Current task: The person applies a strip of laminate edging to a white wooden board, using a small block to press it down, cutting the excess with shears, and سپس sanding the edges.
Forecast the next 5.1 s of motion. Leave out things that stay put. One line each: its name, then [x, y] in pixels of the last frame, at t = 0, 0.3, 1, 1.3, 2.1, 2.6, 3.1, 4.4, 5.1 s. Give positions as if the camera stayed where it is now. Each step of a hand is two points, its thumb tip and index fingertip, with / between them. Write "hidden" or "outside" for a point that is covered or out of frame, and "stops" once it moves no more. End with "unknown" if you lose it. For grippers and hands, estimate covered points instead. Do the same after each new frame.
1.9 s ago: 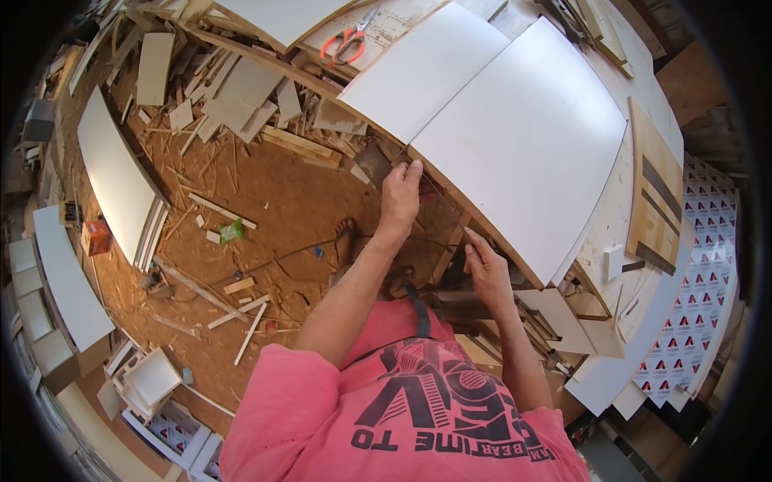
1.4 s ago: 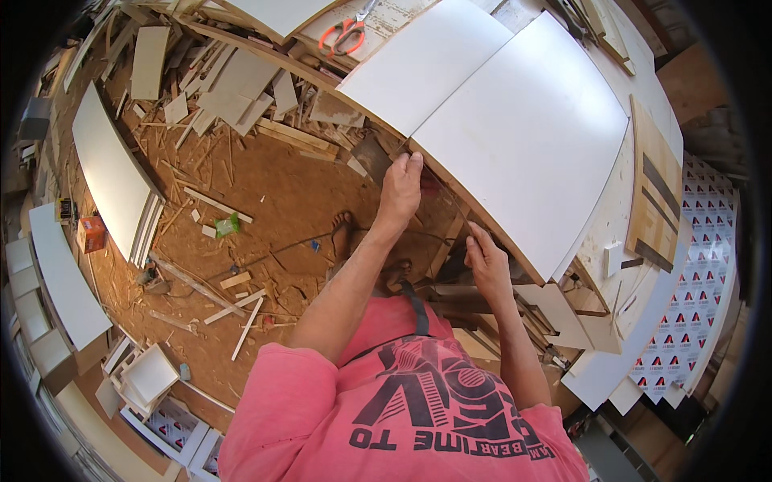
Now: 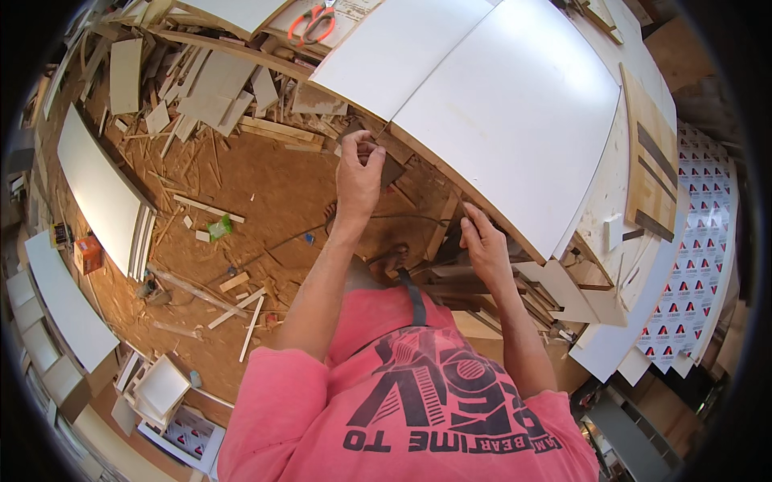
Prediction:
brown laminate edging strip: [461, 199] [462, 198] [461, 194] [462, 195] [491, 228] [498, 233] [502, 230] [513, 240] [515, 245]
left hand: [382, 146]/[376, 138] [384, 133]/[381, 127] [429, 166]/[437, 174] [428, 165]/[437, 173] [424, 161]/[431, 170] [420, 161]/[424, 161] [454, 190]/[456, 192] [475, 208]/[479, 207] [524, 244]/[517, 243]
right hand: [466, 222]/[467, 204] [465, 222]/[465, 206] [467, 218]/[465, 204] [468, 217]/[467, 204] [516, 262]/[514, 260] [522, 267]/[520, 277] [526, 263]/[523, 275] [530, 264]/[530, 266] [531, 260]/[531, 263]

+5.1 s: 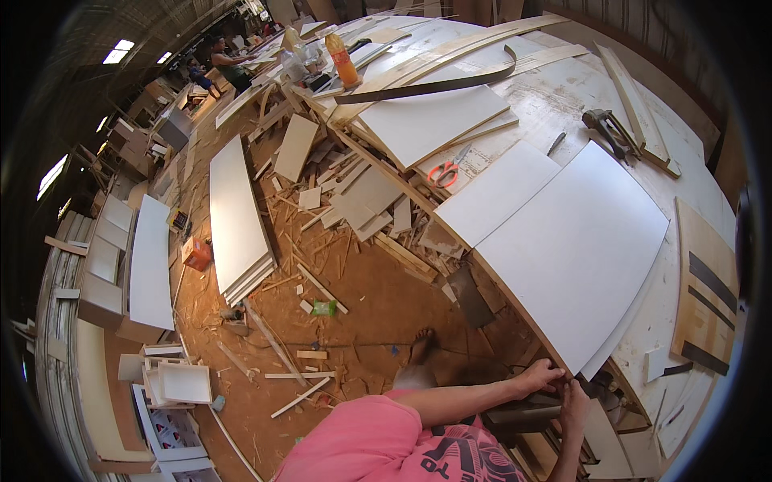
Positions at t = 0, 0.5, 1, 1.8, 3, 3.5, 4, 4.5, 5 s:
brown laminate edging strip: [557, 371] [564, 376] [572, 379] [592, 363] [468, 137] [589, 110] [557, 131] [537, 129] [558, 146]
small white block: [655, 364] [655, 364] [655, 364] [655, 364] [655, 364] [652, 359] [593, 437] [508, 383] [551, 381]
left hand: [564, 369]/[561, 372] [565, 367]/[563, 371] [563, 368]/[562, 372] [526, 405]/[538, 385] [427, 82]/[442, 82] [564, 111]/[562, 115] [509, 152]/[510, 148] [477, 151]/[484, 141] [554, 241]/[572, 235]

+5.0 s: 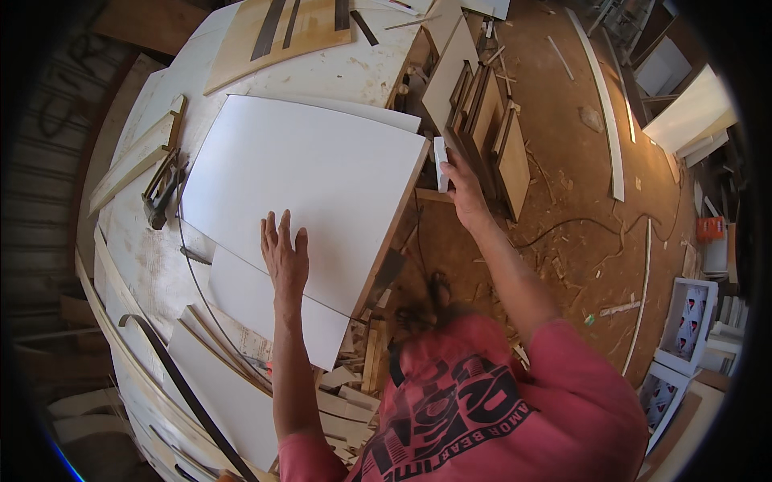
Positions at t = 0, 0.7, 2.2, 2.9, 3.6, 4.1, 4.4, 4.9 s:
small white block: [440, 164] [391, 292] [444, 163] [385, 317] [435, 200] [380, 324] [446, 169] [412, 309]
left hand: [299, 233]/[285, 214] [321, 209]/[306, 191] [321, 210]/[305, 192] [325, 206]/[307, 189] [324, 209]/[307, 191] [323, 208]/[306, 190] [325, 208]/[308, 191] [320, 211]/[302, 197]
right hand: [447, 165]/[444, 151] [405, 298]/[399, 270] [452, 164]/[450, 149] [396, 325]/[386, 302] [449, 206]/[440, 192] [394, 326]/[382, 306] [454, 175]/[450, 161] [425, 305]/[407, 298]

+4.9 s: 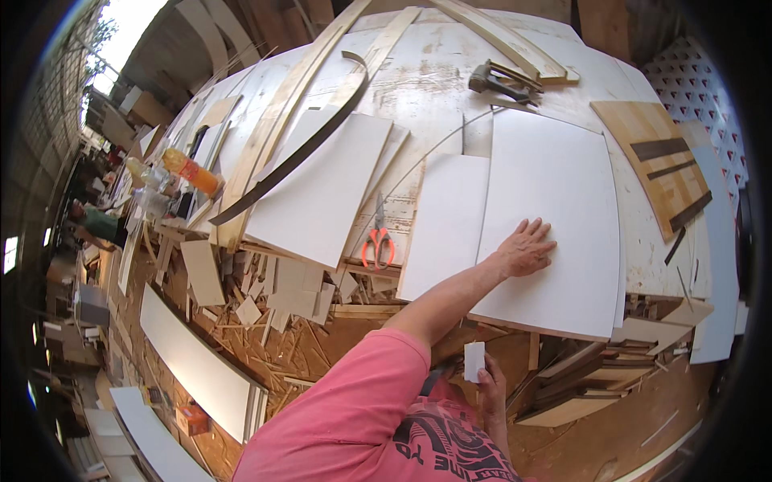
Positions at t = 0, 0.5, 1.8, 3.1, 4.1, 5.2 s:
small white block: [474, 361] [439, 260] [395, 237] stops
left hand: [547, 261]/[554, 240] [376, 310]/[377, 304] [302, 395]/[307, 397] [344, 426]/[347, 424] [289, 408]/[295, 408] [281, 416]/[282, 417]
right hand: [481, 373]/[480, 353] [445, 267]/[457, 243] [413, 325]/[412, 315] [459, 363]/[456, 353] [287, 431]/[273, 410] [280, 437]/[262, 419]

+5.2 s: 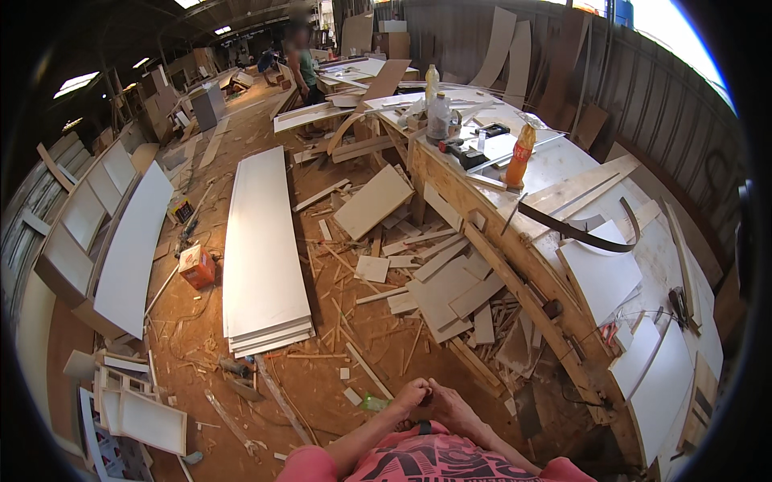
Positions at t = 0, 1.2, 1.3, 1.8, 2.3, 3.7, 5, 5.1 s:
left hand: [430, 388]/[431, 391] [425, 373]/[429, 379] [425, 374]/[428, 380] [433, 382]/[434, 383] [429, 382]/[434, 377] [341, 408]/[341, 411] [291, 296]/[292, 300] [276, 287]/[277, 291]
right hand: [432, 409]/[433, 380] [433, 388]/[431, 367] [434, 387]/[431, 367] [435, 384]/[434, 371] [432, 383]/[431, 371] [474, 372]/[470, 371] [397, 261]/[398, 257] [373, 233]/[375, 227]

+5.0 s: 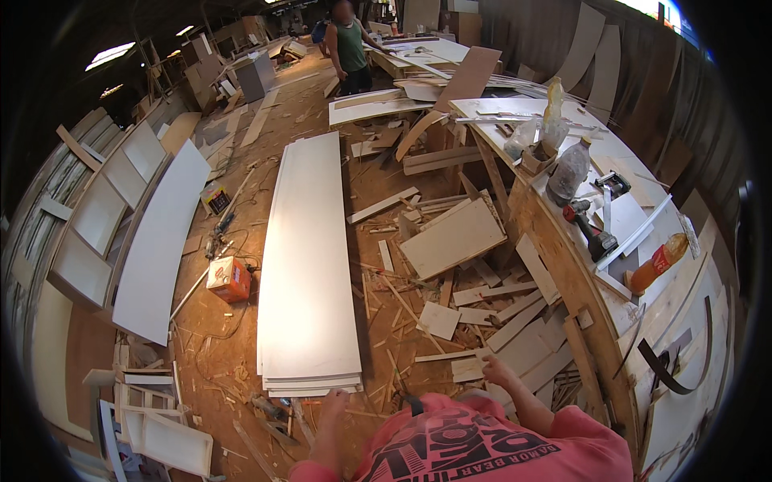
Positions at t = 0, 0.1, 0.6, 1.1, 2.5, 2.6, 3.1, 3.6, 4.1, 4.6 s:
left hand: [345, 394]/[346, 396] [327, 379]/[328, 381] [339, 372]/[342, 377] [334, 276]/[333, 282] [312, 205]/[313, 208] [315, 180]/[314, 184] [324, 142]/[323, 145] [319, 133]/[318, 134] [342, 104]/[344, 107] [345, 107]/[347, 108]
right hand: [485, 372]/[485, 360] [466, 343]/[468, 327] [446, 133]/[459, 120] [421, 108]/[429, 96] [387, 107]/[396, 103] [384, 110]/[393, 106] [409, 77]/[418, 74] [358, 109]/[362, 109] [339, 99]/[343, 98] [343, 101]/[345, 98]

